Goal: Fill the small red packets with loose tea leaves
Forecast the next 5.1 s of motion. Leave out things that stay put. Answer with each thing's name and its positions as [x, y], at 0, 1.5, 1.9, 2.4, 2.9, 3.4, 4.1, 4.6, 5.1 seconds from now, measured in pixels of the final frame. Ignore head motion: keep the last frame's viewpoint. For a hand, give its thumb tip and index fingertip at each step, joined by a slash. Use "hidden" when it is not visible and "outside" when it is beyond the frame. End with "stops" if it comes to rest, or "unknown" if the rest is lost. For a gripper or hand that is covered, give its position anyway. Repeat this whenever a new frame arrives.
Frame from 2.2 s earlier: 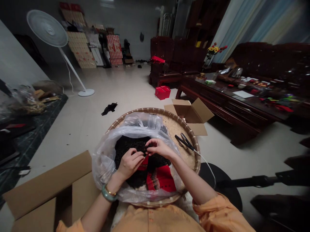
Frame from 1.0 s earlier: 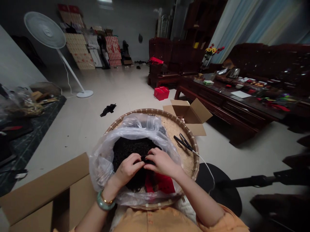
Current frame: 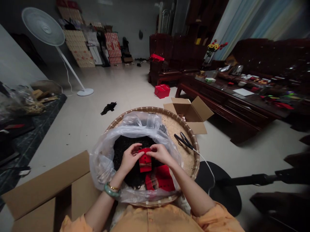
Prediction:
small red tea packet: [145, 160] [146, 164] [145, 163] [146, 164] [146, 164] [147, 164] [146, 167] [146, 168] [143, 152]
left hand: [143, 152]/[142, 147] [148, 161]/[150, 160] [142, 153]/[151, 159] [146, 153]/[149, 156] [149, 157]/[151, 157] [152, 174]/[152, 159] [149, 174]/[147, 163] [148, 176]/[149, 169] [139, 162]/[135, 145]
right hand: [147, 154]/[148, 153] [147, 159]/[150, 164] [148, 155]/[151, 158] [148, 153]/[150, 155] [147, 152]/[149, 153] [151, 150]/[149, 154] [153, 161]/[148, 163] [153, 169]/[150, 168] [148, 154]/[148, 153]

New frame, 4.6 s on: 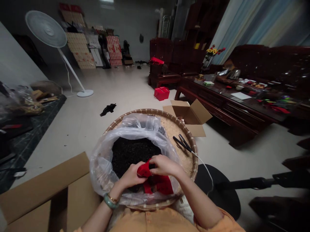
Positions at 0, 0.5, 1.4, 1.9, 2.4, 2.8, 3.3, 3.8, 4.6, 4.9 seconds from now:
small red tea packet: [144, 170] [142, 154] [141, 157] [145, 160] [150, 163] [145, 159] [147, 161] [145, 157] [138, 165] [137, 165]
handful of dark tea leaves: hidden hidden hidden hidden hidden hidden hidden [150, 162] [154, 158] [153, 156]
left hand: [146, 179]/[148, 171] [137, 164]/[134, 147] [138, 161]/[128, 144] [141, 165]/[142, 155] [146, 162]/[147, 157] [143, 163]/[146, 152] [143, 163]/[148, 152] [141, 159]/[147, 147] [138, 168]/[142, 156] [137, 169]/[137, 160]
right hand: [151, 172]/[149, 170] [147, 156]/[146, 155] [148, 153]/[148, 153] [147, 153]/[146, 154] unknown

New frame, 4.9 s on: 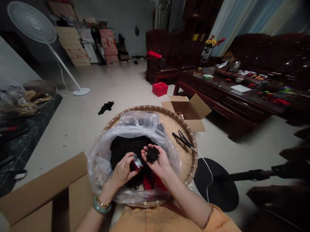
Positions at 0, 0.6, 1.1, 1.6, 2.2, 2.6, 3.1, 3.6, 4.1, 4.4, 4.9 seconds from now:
small red tea packet: [136, 164] [139, 165] [139, 165] [140, 158] [139, 161] [139, 161] [138, 158] [138, 159] [141, 160] [140, 161] [138, 163]
handful of dark tea leaves: [152, 154] [145, 148] [141, 152] hidden hidden hidden hidden hidden hidden hidden hidden
left hand: [136, 168]/[136, 160] [143, 162]/[141, 157] [137, 158]/[138, 159] [136, 156]/[138, 155] [135, 159]/[137, 158] [136, 161]/[138, 160] [132, 157]/[136, 155] [131, 158]/[135, 156] [134, 159]/[138, 157] [134, 160]/[137, 158] [134, 162]/[138, 161]
right hand: [154, 147]/[151, 146] [149, 137]/[145, 139] [143, 146]/[135, 145] [145, 152]/[137, 148] [141, 164]/[132, 154] [144, 160]/[138, 157] [150, 165]/[147, 152] [150, 161]/[148, 155] [149, 152]/[148, 148] [144, 155]/[139, 151] [140, 162]/[138, 151]

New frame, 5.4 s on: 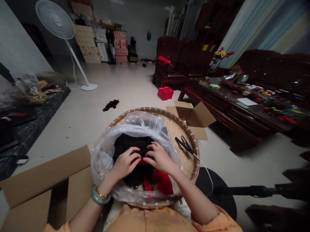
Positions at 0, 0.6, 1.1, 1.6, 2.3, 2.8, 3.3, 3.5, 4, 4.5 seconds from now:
small red tea packet: [142, 162] [144, 157] [145, 157] [150, 162] [148, 161] [143, 161] [143, 166] stops
black handheld heat sealer: [185, 145] [185, 145] [185, 145] [185, 145] [185, 145] [182, 135] [150, 154] stops
left hand: [139, 159]/[141, 159] [142, 151]/[144, 151] [142, 148]/[143, 143] [148, 151]/[149, 151] [154, 159]/[152, 156] [148, 159]/[148, 156] [151, 164]/[149, 160] [150, 165]/[148, 161] [144, 155]/[146, 157] [141, 152]/[151, 162]
right hand: [144, 159]/[144, 158] [148, 145]/[146, 147] [147, 150]/[146, 150] [150, 149]/[151, 150] [167, 140]/[166, 138] [180, 140]/[182, 136] [152, 160]/[149, 151] [151, 159]/[148, 152] stops

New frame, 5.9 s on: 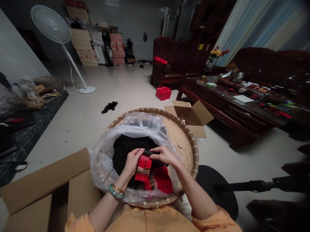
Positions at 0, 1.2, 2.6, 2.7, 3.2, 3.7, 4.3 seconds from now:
small red tea packet: [143, 168] [144, 166] [147, 168] [147, 168] [145, 167] [143, 165] [123, 152]
black handheld heat sealer: [152, 153] [152, 147] [151, 152] [151, 151] [150, 150] [150, 149] [158, 144]
left hand: [144, 150]/[145, 151] [146, 154]/[147, 150] [152, 162]/[151, 159] [152, 162]/[151, 159] [150, 160]/[149, 158] [148, 159]/[148, 156] [122, 143]/[122, 145]
right hand: [150, 157]/[148, 153] [153, 149]/[151, 147] [151, 155]/[148, 152] [151, 155]/[148, 153] [150, 154]/[149, 154] [152, 151]/[150, 148] [157, 147]/[158, 144]

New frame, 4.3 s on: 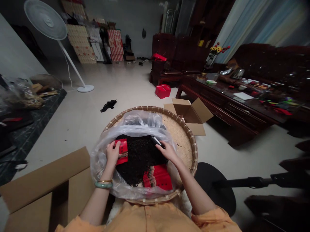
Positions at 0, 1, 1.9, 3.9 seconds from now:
small red tea packet: [122, 151] [141, 144] [109, 142] [122, 139]
black handheld heat sealer: [157, 142] [172, 142] [171, 142] [171, 145]
clear plastic bag of tea leaves: [137, 156] [152, 148] stops
left hand: [121, 142]/[121, 143] [140, 135]/[140, 134] [109, 128]/[110, 132] [127, 146]/[124, 148]
right hand: [156, 145]/[157, 142] [172, 148]/[172, 141] [171, 147]/[171, 142] [170, 150]/[169, 148]

